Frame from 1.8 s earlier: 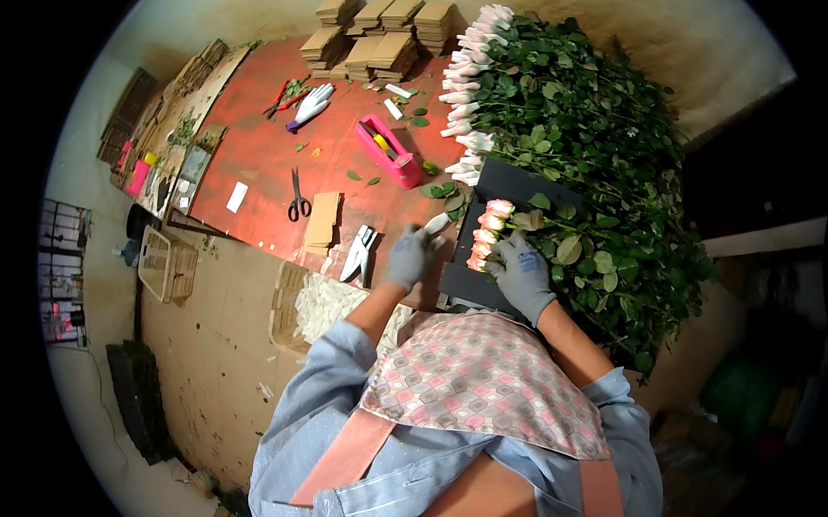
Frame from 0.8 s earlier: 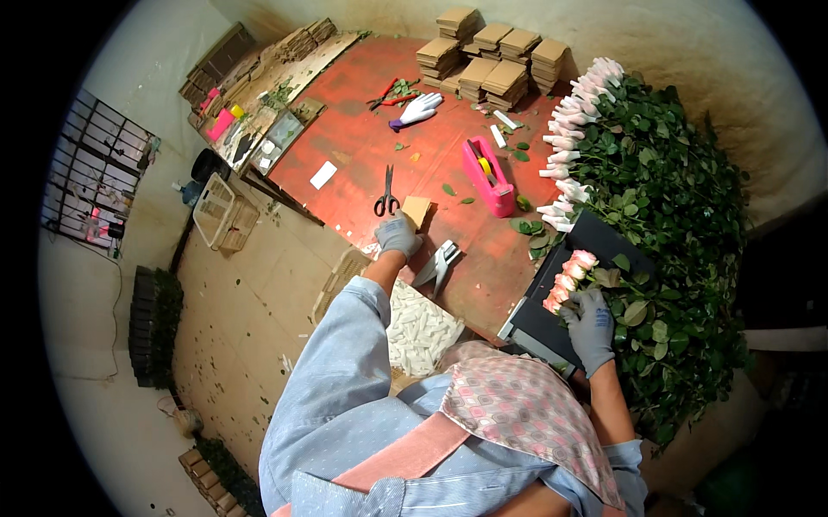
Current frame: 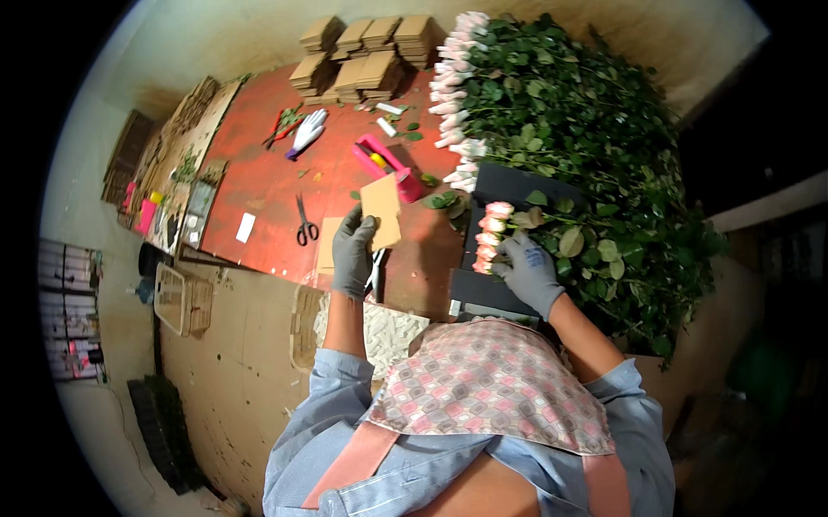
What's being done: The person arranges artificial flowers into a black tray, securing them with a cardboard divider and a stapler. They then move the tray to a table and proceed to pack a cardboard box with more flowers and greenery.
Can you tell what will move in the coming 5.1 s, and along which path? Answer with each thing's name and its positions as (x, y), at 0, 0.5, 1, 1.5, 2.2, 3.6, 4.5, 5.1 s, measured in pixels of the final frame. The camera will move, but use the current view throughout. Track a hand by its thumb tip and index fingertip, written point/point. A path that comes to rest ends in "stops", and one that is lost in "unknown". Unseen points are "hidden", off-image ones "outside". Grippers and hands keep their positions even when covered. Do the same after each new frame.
brown cardboard divider: (380, 212) (500, 234) (509, 241) (505, 236) (504, 240) (513, 220) (513, 220) hidden
left hand: (374, 219)/(374, 205) (494, 241)/(499, 238) (473, 226)/(472, 223) (497, 258)/(506, 224) (498, 259)/(508, 223) (470, 257)/(475, 231) (505, 291)/(509, 273) (508, 287)/(513, 274)
right hand: (498, 267)/(504, 253) (515, 269)/(504, 241) (515, 247)/(522, 260) (514, 249)/(523, 232) (509, 251)/(512, 226) (527, 243)/(539, 245) (523, 217)/(516, 198) (536, 236)/(536, 231)

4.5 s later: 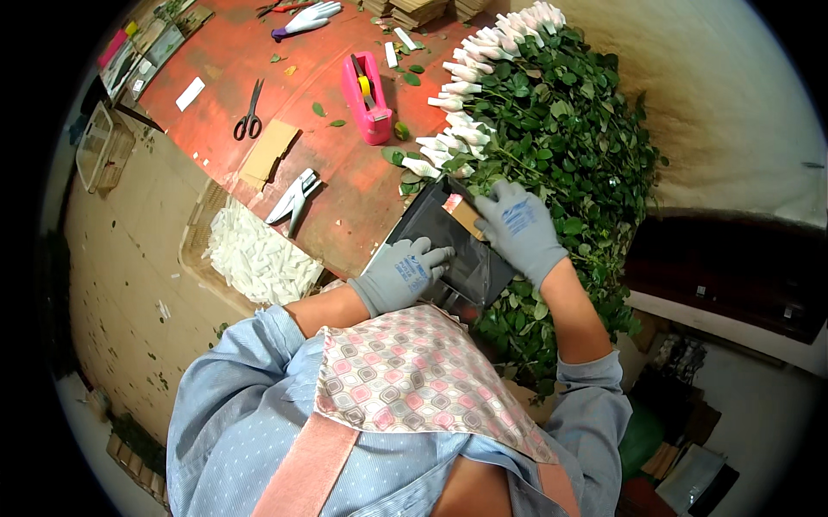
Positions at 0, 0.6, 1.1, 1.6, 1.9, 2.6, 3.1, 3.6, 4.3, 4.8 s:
silver plier stapler: (295, 199) (295, 199) (295, 199) (295, 199) (303, 190) (346, 242) (386, 200) (403, 206) (424, 181) (428, 183)
left hand: (429, 284)/(440, 268) (434, 282)/(443, 271) (440, 278)/(449, 264) (421, 278)/(433, 266) (315, 218)/(305, 189) (331, 282)/(348, 269) (366, 213)/(382, 204) (386, 210)/(387, 197) (419, 165)/(418, 158) (423, 168)/(424, 162)
right hand: (484, 224)/(487, 202) (483, 245)/(485, 240) (472, 257)/(477, 249) (466, 261)/(460, 217) (469, 263)/(457, 216) (454, 260)/(447, 219) (451, 260)/(445, 220) (452, 258)/(447, 219) (470, 275)/(466, 228) (470, 272)/(465, 226)

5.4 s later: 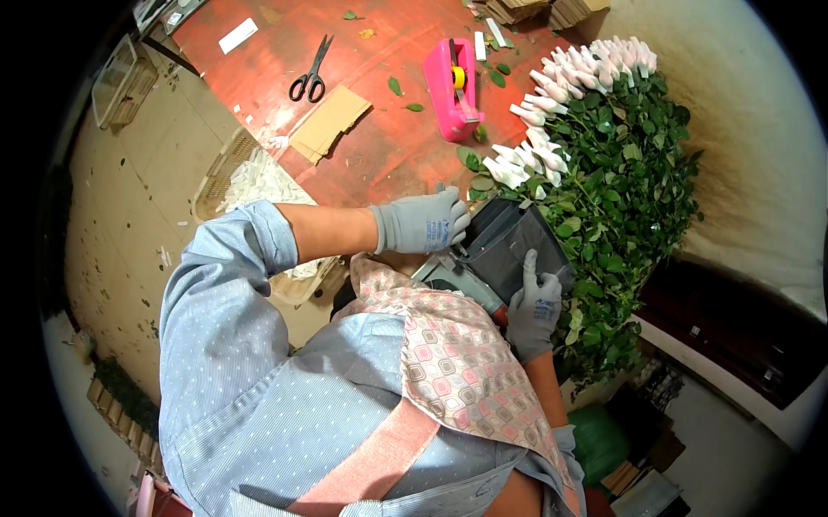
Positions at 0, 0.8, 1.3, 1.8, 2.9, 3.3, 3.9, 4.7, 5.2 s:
bunch of pink roses in black wrapper: (515, 251) (509, 243) (500, 236) (512, 244) (509, 254) (517, 258) (503, 248) (507, 251) (506, 254)
silver plier stapler: (455, 243) (446, 251) (524, 251) (546, 267) (545, 309) (566, 307) (391, 184) (396, 177) (406, 189)
left hand: (446, 237)/(447, 226) (439, 236)/(438, 228) (517, 271)/(508, 260) (526, 284)/(540, 255) (495, 300)/(541, 281) (516, 312)/(545, 280) (387, 198)/(381, 189) (389, 188)/(390, 165) (477, 285)/(532, 256)
right hand: (523, 292)/(533, 250) (517, 285)/(527, 245) (506, 282)/(529, 256) (512, 290)/(543, 268) (537, 332)/(547, 321) (545, 332)/(571, 308) (524, 332)/(533, 324) (562, 261)/(601, 252) (562, 305)/(565, 305)

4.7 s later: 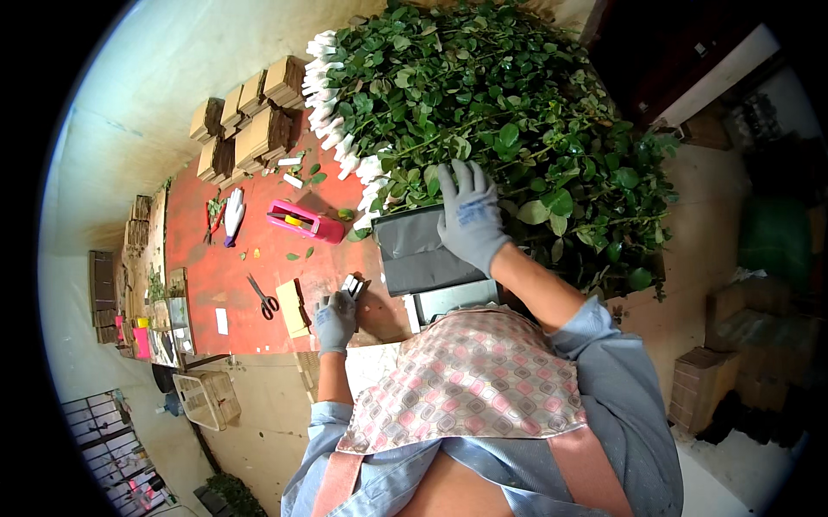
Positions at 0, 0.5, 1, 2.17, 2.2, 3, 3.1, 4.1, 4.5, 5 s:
bunch of pink roses in black wrapper: (433, 247) (444, 245) (452, 241) (448, 248) stops
strip of clear tape: hidden hidden hidden hidden hidden hidden hidden hidden (307, 232) (384, 248)
left hand: (349, 303)/(337, 292) (427, 296)/(415, 242) (418, 298)/(404, 249) (371, 303)/(346, 289) (371, 304)/(346, 290) (365, 302)/(343, 288) (364, 302)/(342, 288) (337, 288)/(325, 276) (327, 262)/(340, 257) (346, 227)/(353, 240)
right hand: (448, 208)/(450, 165) (513, 221)/(518, 215) (510, 238)/(502, 216) (314, 214)/(326, 212) (309, 215)/(321, 211) (420, 212)/(423, 221) (439, 222)/(447, 234) (316, 213)/(321, 210) (311, 228)/(319, 225) (409, 265)/(421, 263)

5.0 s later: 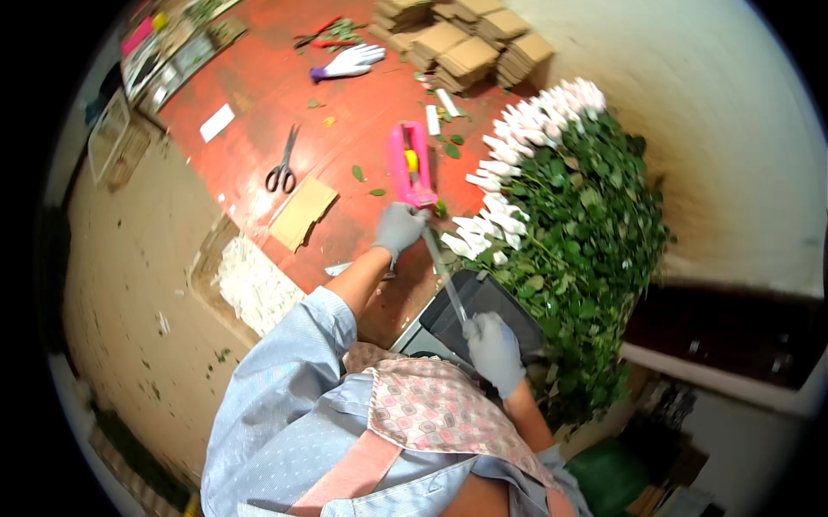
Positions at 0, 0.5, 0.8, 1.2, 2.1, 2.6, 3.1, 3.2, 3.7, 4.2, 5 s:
bunch of pink roses in black wrapper: (479, 314) (479, 314) (479, 314) (461, 313) (491, 339) (464, 306) (460, 302) (462, 307) (471, 303) (479, 315) (446, 294)
strip of clear tape: (445, 275) (544, 343) (557, 337) (505, 356) hidden hidden hidden hidden hidden hidden hidden
left hand: (423, 211)/(411, 223) (526, 265)/(518, 272) (530, 310)/(527, 300) (517, 309)/(510, 291) (492, 365)/(488, 361) (502, 371)/(497, 373) (502, 367)/(501, 363) (505, 369)/(503, 369) (527, 263)/(556, 251) (512, 291)/(566, 265) (549, 233)/(550, 214)
right hand: (467, 323)/(472, 328) (584, 404)/(568, 409) (603, 369)/(584, 368) (520, 405)/(500, 410) (509, 399)/(491, 398) (457, 359)/(455, 353) (476, 330)/(478, 324) (481, 330)/(481, 323) (481, 354)/(481, 339) (497, 355)/(491, 337) (461, 348)/(466, 331)

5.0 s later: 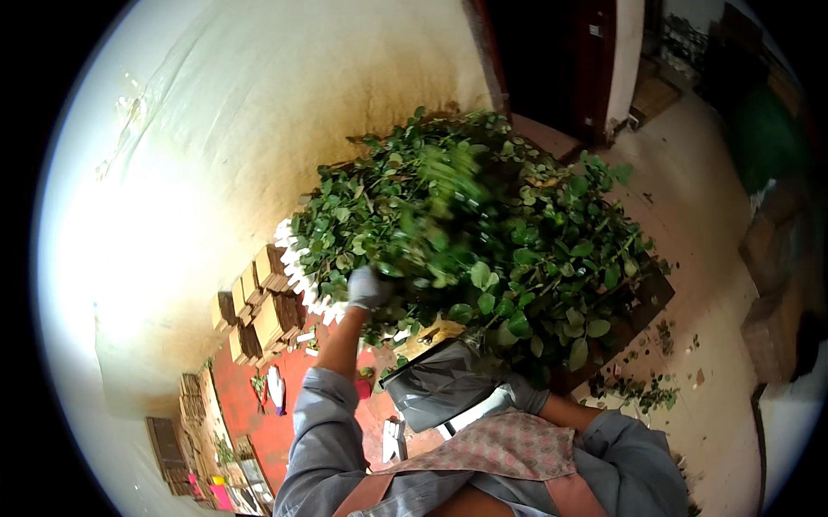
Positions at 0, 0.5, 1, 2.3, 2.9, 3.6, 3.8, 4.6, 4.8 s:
bunch of pink roses in black wrapper: (440, 383) (439, 379) (447, 387) (593, 475) (705, 470) outside outside hidden hidden
left hand: (398, 281)/(384, 276) (418, 323)/(395, 280) (466, 345)/(472, 310) (521, 503)/(517, 399) (742, 429)/(744, 403) unknown
right hand: (495, 384)/(482, 373) (485, 375)/(477, 370) (476, 365)/(464, 358) (667, 455)/(668, 435) (692, 501)/(699, 486) outside outside unknown

